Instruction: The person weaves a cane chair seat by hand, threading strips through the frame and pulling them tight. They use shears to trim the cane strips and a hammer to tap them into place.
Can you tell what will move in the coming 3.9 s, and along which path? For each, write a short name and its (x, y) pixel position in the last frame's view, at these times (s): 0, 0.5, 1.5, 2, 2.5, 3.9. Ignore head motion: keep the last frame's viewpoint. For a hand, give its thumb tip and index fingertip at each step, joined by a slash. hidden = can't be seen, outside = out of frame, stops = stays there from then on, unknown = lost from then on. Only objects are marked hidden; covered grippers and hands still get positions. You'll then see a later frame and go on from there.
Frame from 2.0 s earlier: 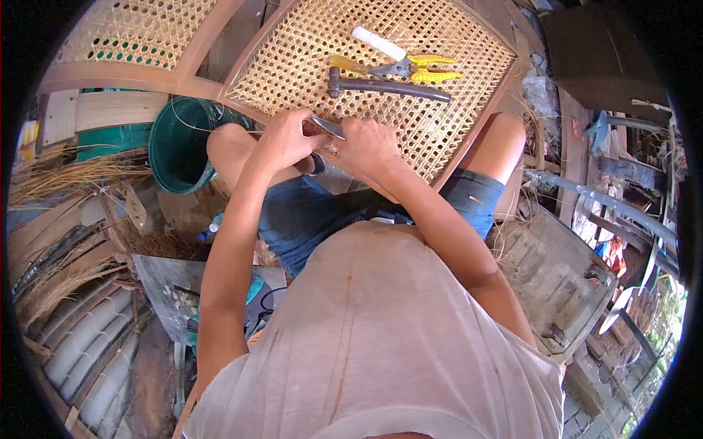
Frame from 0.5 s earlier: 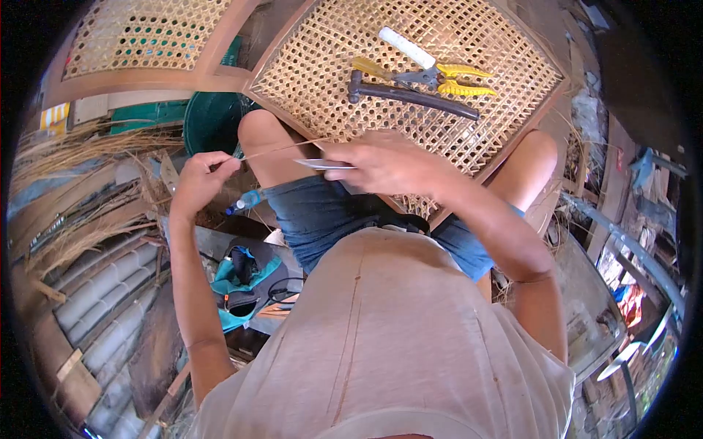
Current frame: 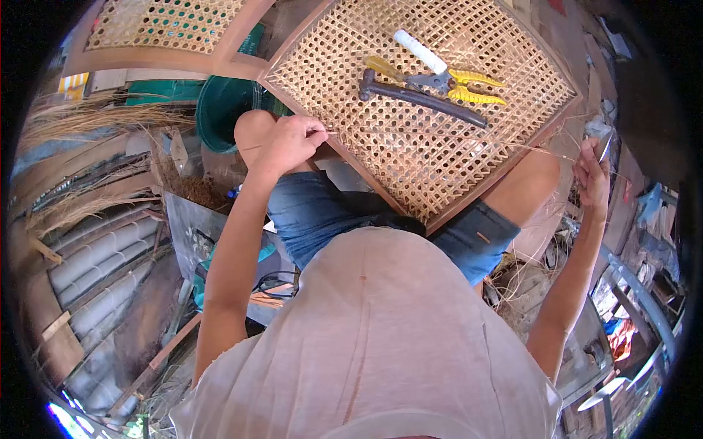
small metal knife: (604, 146) (592, 153) (590, 148) (589, 149) (589, 151) (580, 142)
thin cane strip: (516, 146) (432, 131) (433, 133) (439, 136) (450, 136) (459, 144)
left hand: (323, 136)/(321, 132) (273, 130)/(268, 119) (320, 127)/(313, 126) (327, 130)/(323, 122) (323, 135)/(320, 135) (323, 134)/(321, 134)
right hand: (582, 142)/(581, 141) (581, 136)/(578, 139) (578, 139)/(575, 143) (577, 139)/(574, 142) (578, 142)/(575, 145) (567, 132)/(563, 136)

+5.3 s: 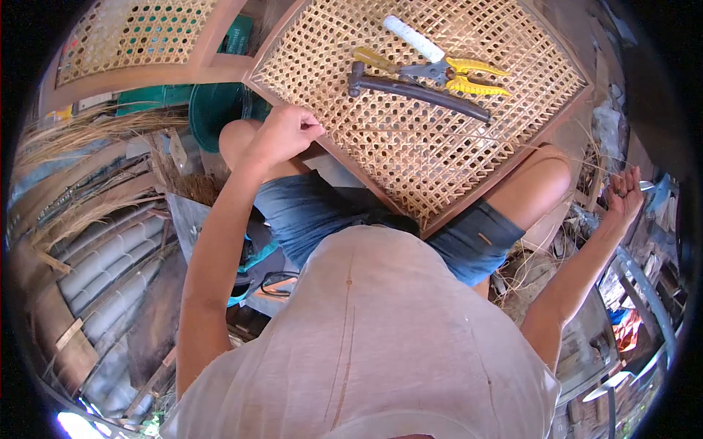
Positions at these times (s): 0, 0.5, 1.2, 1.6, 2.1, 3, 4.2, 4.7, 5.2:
small metal knife: (645, 188) (652, 193) hidden hidden (341, 167) (348, 133) (360, 124) (437, 123) (423, 113)
thin cane strip: (516, 144) (520, 148) (583, 205) (565, 392) (129, 264) (214, 127) (326, 161) (316, 139) (397, 134)
left hand: (322, 131)/(318, 128) (320, 127)/(309, 127) (435, 214)/(435, 189) (453, 298)/(477, 258) unknown

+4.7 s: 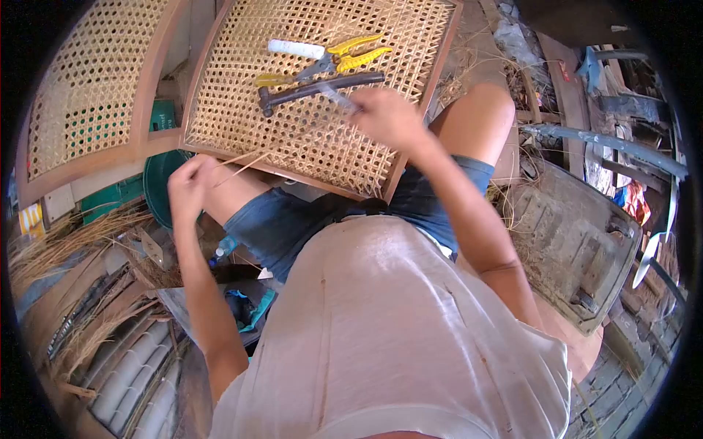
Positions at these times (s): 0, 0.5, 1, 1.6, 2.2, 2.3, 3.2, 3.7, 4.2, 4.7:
small metal knife: (338, 99) (309, 85) (293, 141) (297, 138) (286, 130) (293, 133) (326, 121) (275, 151) (488, 35) (508, 36)
thin cane strip: (250, 160) (302, 114) (264, 176) (270, 167) hidden hidden (241, 158) (232, 166) (442, 68) (449, 69)
left hand: (208, 160)/(204, 175) (291, 121)/(307, 116) (267, 137)/(265, 136) (281, 137)/(277, 134) (289, 143)/(287, 138) (285, 141)/(288, 132) (193, 168)/(198, 178) (197, 181)/(200, 193) (281, 148)/(280, 146) (276, 149)/(274, 143)
right hand: (355, 116)/(354, 111) (314, 114)/(329, 109) (313, 147)/(318, 145) (313, 141)/(317, 130) (303, 148)/(308, 135) (314, 151)/(311, 140) (338, 124)/(324, 115) (286, 151)/(286, 144) (467, 40)/(456, 40) (484, 36)/(475, 33)

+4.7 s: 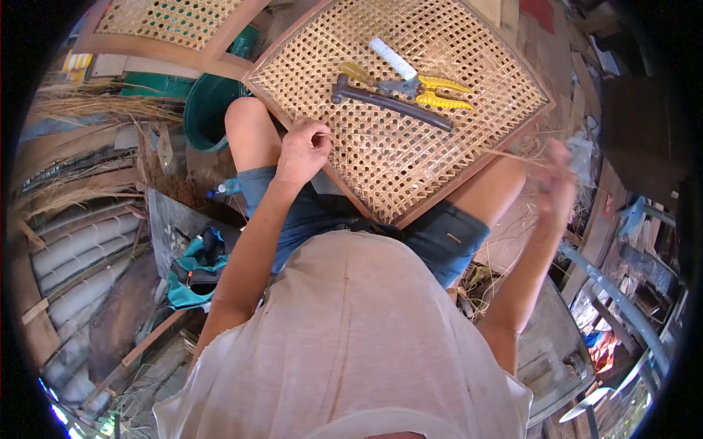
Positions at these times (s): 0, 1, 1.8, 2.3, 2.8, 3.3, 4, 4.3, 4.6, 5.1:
small metal knife: (578, 158) (608, 180) (460, 157) (343, 158) (356, 137) (362, 137) (373, 130) (444, 123) (383, 145) (377, 141)
thin cane strip: (511, 157) (527, 161) (346, 118) (216, 120) (309, 163) (311, 162) (330, 151) (413, 132) (370, 131) (306, 159)
left hand: (325, 135)/(327, 129) (318, 129)/(315, 126) (188, 22)/(219, 17) (310, 99)/(321, 98) (333, 117)/(328, 115) (346, 127)/(339, 123) (343, 121)/(345, 116) (390, 128)/(396, 132) (358, 125)/(354, 122) (351, 121)/(346, 120)
right hand: (557, 146)/(551, 138) (596, 165)/(590, 153) (523, 172)/(523, 166) (350, 171)/(369, 134) (371, 155)/(374, 155) (371, 148)/(375, 145) (373, 148)/(386, 150) (431, 143)/(446, 151) (397, 157)/(402, 152) (385, 151)/(389, 148)

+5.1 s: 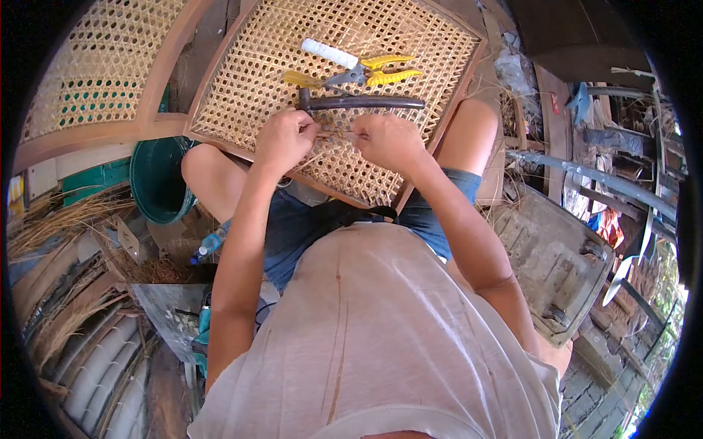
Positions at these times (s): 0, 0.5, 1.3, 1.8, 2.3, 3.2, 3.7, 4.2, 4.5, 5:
small metal knife: (349, 136) (375, 129) (450, 105) (353, 119) (342, 127) (475, 97) (521, 87) (538, 89) (567, 141) (512, 158)
thin cane strip: (288, 182) (342, 132) (341, 139) (282, 150) (283, 142) (444, 104) (470, 100) (480, 107) (490, 147) (494, 119)
dark metal hammer: (360, 102) (360, 102) (360, 102) (360, 102) (360, 102) (360, 102) (360, 102) (360, 102) (380, 97) (374, 41)
yellow-handled shears: (365, 72) (365, 72) (365, 72) (365, 72) (365, 72) (365, 72) (365, 72) (365, 72) (369, 72) (369, 24)
white tube: (330, 54) (330, 54) (330, 54) (330, 54) (330, 54) (330, 54) (330, 54) (330, 54) (330, 54) (312, 26)
left hand: (316, 128)/(310, 128) (329, 128)/(324, 123) (285, 136)/(279, 129) (261, 144)/(259, 127) (310, 145)/(296, 127) (315, 147)/(313, 141) (317, 146)/(320, 140) (320, 141)/(307, 142) (379, 125)/(362, 78) (378, 46)/(361, 15)
right hand: (361, 143)/(362, 138) (372, 149)/(384, 135) (431, 128)/(424, 113) (374, 129)/(369, 124) (343, 144)/(340, 132) (471, 105)/(465, 93) (515, 90)/(515, 81) (532, 88)/(532, 87) (552, 134)/(546, 135) (513, 147)/(514, 146)

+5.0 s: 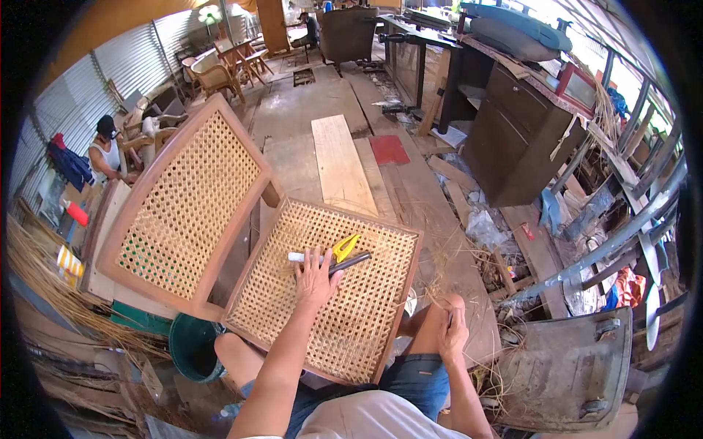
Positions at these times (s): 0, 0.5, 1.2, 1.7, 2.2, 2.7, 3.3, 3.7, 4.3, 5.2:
small metal knife: (449, 320) (503, 314) (472, 336) (480, 344) (483, 353) (480, 363) (466, 362) (440, 334) (411, 348) (370, 366)
thin cane strip: (412, 303) (440, 311) (396, 308) (396, 308) (396, 308) (396, 308) (396, 308) (396, 308) hidden hidden
left hand: (340, 272)/(328, 250) (359, 319)/(348, 294) (366, 338)/(342, 319) (382, 329)/(364, 305) (368, 314)/(360, 288) (311, 326)/(290, 304) (386, 313)/(378, 286) (395, 357)/(394, 326) (310, 333)/(295, 314) (353, 333)/(351, 324)
right hand: (446, 312)/(449, 311) (493, 304)/(487, 301) (462, 333)/(456, 333) (469, 340)/(464, 339) (472, 350)/(466, 348) (469, 361)/(464, 359) (457, 359)/(451, 358) (434, 342)/(435, 331) (356, 305)/(356, 304) (373, 373)/(368, 370)

